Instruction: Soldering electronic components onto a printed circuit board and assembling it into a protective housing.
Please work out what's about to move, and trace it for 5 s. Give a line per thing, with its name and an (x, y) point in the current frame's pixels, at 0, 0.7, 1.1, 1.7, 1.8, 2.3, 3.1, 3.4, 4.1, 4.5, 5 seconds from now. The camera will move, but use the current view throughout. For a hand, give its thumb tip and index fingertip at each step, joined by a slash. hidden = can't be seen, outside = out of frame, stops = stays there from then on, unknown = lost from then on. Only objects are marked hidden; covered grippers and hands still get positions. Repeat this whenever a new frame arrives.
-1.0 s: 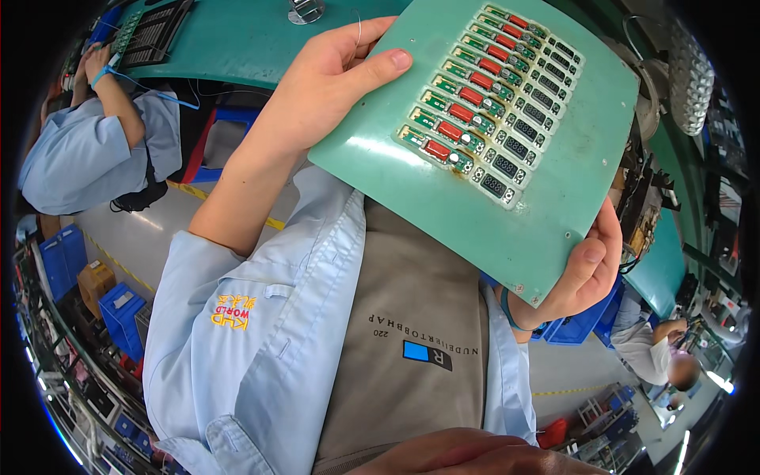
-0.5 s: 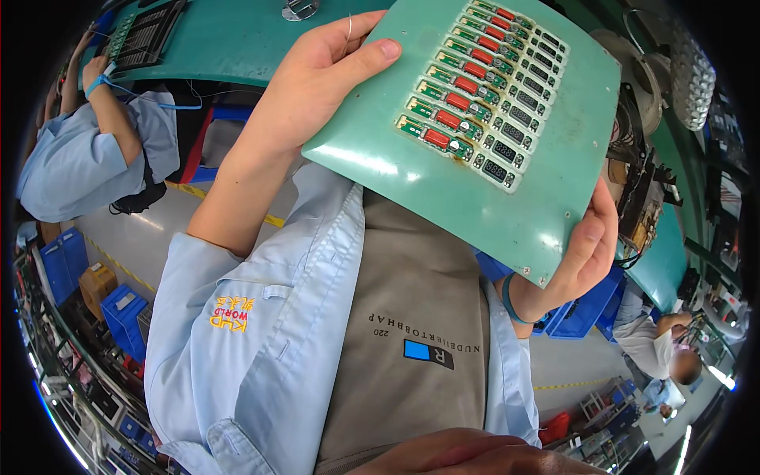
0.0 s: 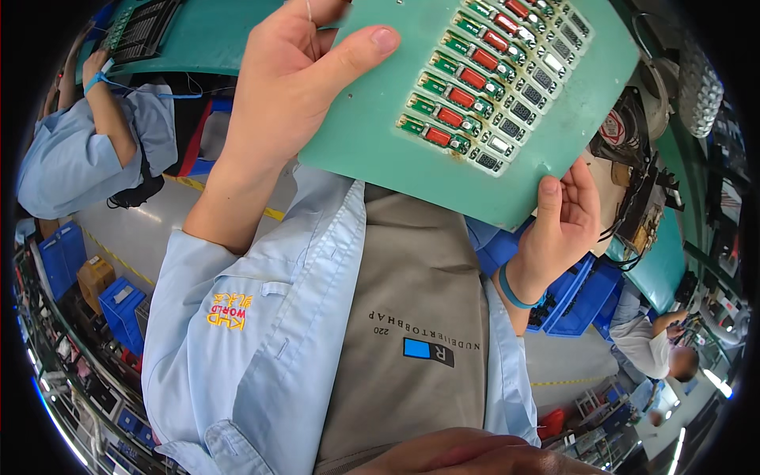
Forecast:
green circuit board fixture with orange hinged lid: (481, 95) (438, 37) (489, 21) (518, 61) (517, 60) (481, 40) (477, 53) (476, 56) (483, 43) stops
thin silver solder wire: (309, 11) hidden hidden hidden hidden hidden (329, 41) (334, 36) (429, 46) (439, 67) (419, 49)
left hand: (394, 44)/outside (332, 67)/(321, 30) (347, 25)/outside (356, 36)/(422, 29) (360, 42)/(419, 33) (270, 21)/(297, 22) (361, 79)/(360, 65) (363, 83)/(358, 65) (412, 81)/(417, 67) (404, 83)/(405, 79) (407, 83)/(398, 75)
right hand: (543, 176)/(566, 152) (502, 110)/(533, 87) (518, 180)/(538, 149) (522, 161)/(489, 172) (520, 160)/(495, 172) (530, 156)/(515, 167) (530, 153)/(516, 151) (525, 156)/(528, 147) (510, 130)/(519, 125) (510, 128)/(515, 128) (510, 136)/(513, 124)

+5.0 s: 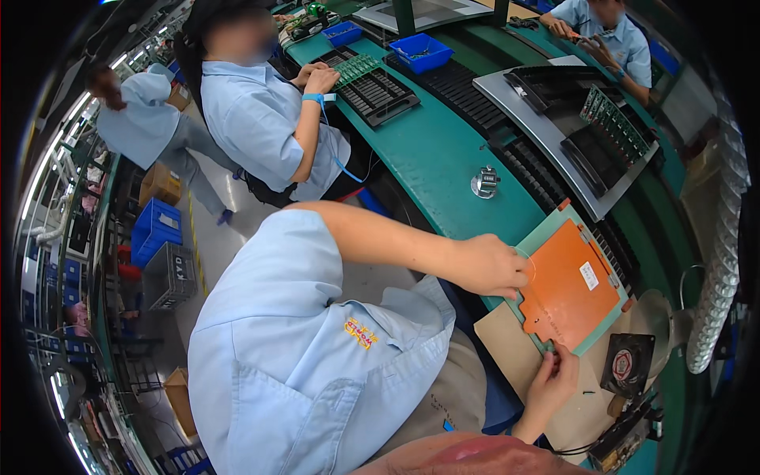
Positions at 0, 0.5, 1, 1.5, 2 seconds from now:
thin silver solder wire: (532, 270) (514, 249) (603, 142) (542, 185) (522, 190)
left hand: (512, 288)/(510, 280) (511, 283)/(519, 286) (601, 197)/(608, 189) (618, 169)/(611, 166) (605, 183)/(600, 158)
right hand: (552, 354)/(559, 347) (560, 375)/(578, 360) (582, 358)/(614, 341) (563, 368)/(579, 354) (558, 366)/(574, 352)

